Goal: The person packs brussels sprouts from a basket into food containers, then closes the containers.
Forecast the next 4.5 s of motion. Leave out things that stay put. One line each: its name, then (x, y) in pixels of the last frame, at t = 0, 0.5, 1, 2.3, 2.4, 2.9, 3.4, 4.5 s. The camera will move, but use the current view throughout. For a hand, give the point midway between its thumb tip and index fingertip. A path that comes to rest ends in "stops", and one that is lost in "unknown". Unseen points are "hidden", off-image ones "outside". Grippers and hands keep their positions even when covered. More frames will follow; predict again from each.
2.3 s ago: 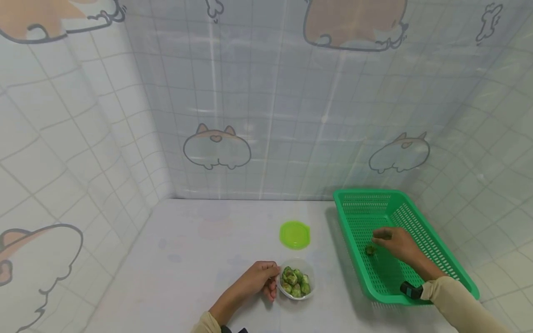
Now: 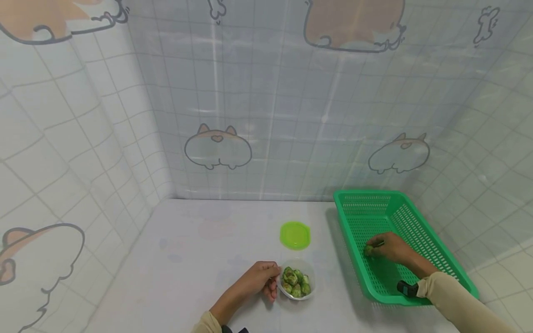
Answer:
brussels sprout: (368, 251) (368, 248) (368, 242) (346, 240) (344, 240) (333, 250) (323, 258) (308, 274)
right hand: (363, 251) (362, 250) (363, 243) (342, 239) (341, 239) (328, 249) (317, 257) (299, 278)

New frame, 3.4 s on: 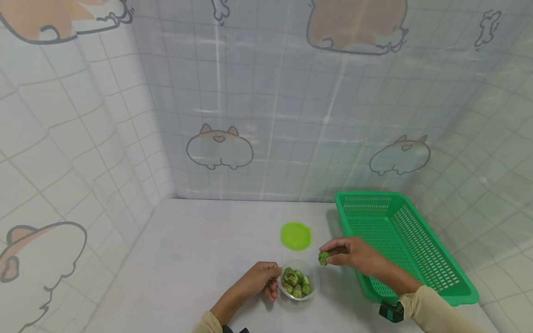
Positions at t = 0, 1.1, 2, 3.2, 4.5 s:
brussels sprout: (324, 258) (308, 274) stops
left hand: (274, 279) (274, 279) (274, 280) (270, 275) (269, 237)
right hand: (318, 258) (300, 278) (298, 283) (306, 256) (309, 243)

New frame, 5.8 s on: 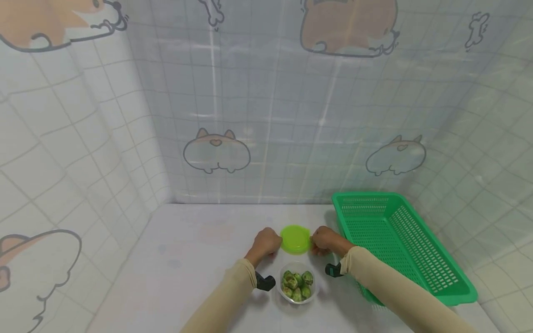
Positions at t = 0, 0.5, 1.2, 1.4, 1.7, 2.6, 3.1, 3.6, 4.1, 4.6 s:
round lime-green lid: (296, 240) (296, 239) (298, 239) (298, 242) (300, 248) (300, 276) (298, 279) (298, 280) (299, 280) hidden
left hand: (269, 247) (269, 244) (273, 245) (274, 248) (275, 255) (270, 284) stops
right hand: (306, 245) (305, 246) (308, 246) (309, 248) (310, 253) (310, 280) stops

